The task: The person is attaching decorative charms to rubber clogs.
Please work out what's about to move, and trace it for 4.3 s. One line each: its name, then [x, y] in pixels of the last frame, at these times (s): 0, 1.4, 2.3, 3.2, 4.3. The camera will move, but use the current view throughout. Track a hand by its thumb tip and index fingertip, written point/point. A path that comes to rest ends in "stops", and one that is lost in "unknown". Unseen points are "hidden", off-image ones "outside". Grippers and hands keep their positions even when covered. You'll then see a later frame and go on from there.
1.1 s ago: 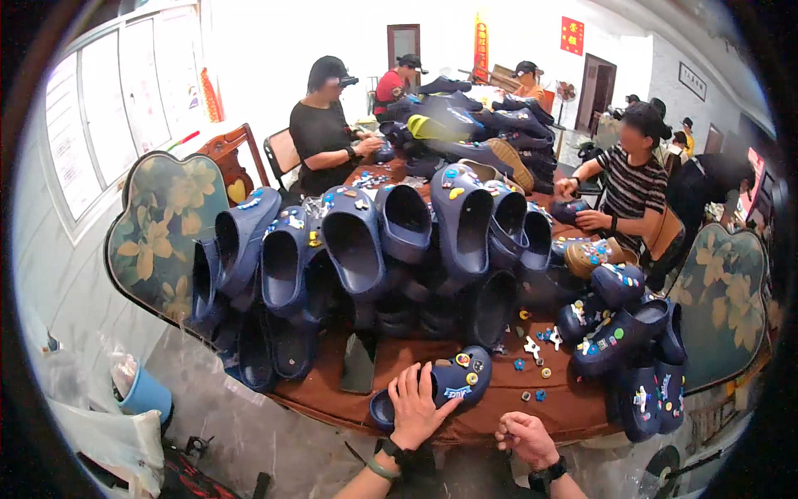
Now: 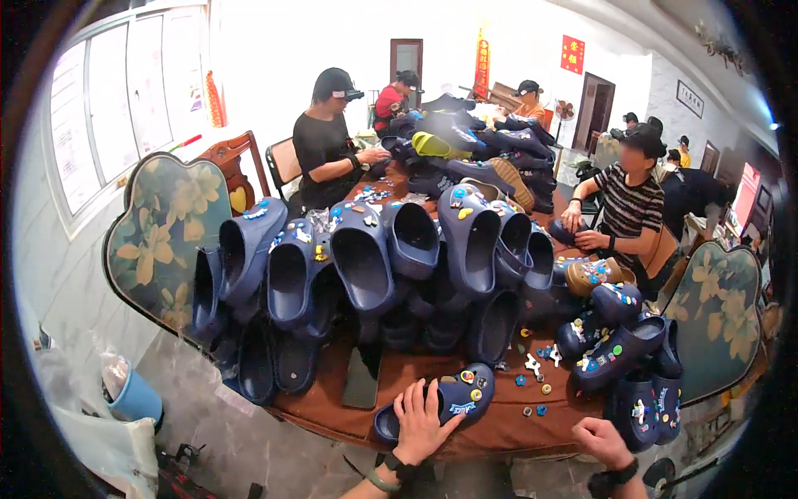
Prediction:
navy clog with round charms and blue lettering: [446, 402] [444, 402] [444, 400] [443, 411] [442, 341]
left hand: [461, 414]/[434, 382] [459, 419]/[432, 385] [441, 415]/[422, 377] [386, 433]/[374, 425] [389, 408]/[384, 377]
right hand: [573, 432]/[575, 442] [507, 405]/[506, 416] [547, 400]/[549, 389] [556, 408]/[556, 403] [555, 403]/[556, 402]

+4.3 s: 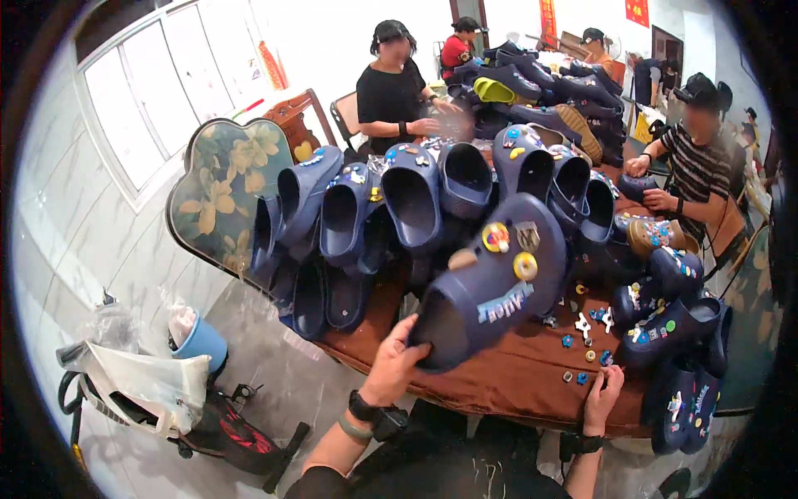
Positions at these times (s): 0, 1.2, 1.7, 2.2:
navy clog with round charms and blue lettering: [489, 284] [265, 184] [260, 185] [256, 187]
left hand: [427, 349]/[428, 317] [258, 215]/[254, 213] [238, 200]/[229, 203] [243, 206]/[233, 214]
right hand: [601, 375]/[603, 373] [599, 382]/[601, 380] [591, 374]/[595, 370] [634, 385]/[648, 364]

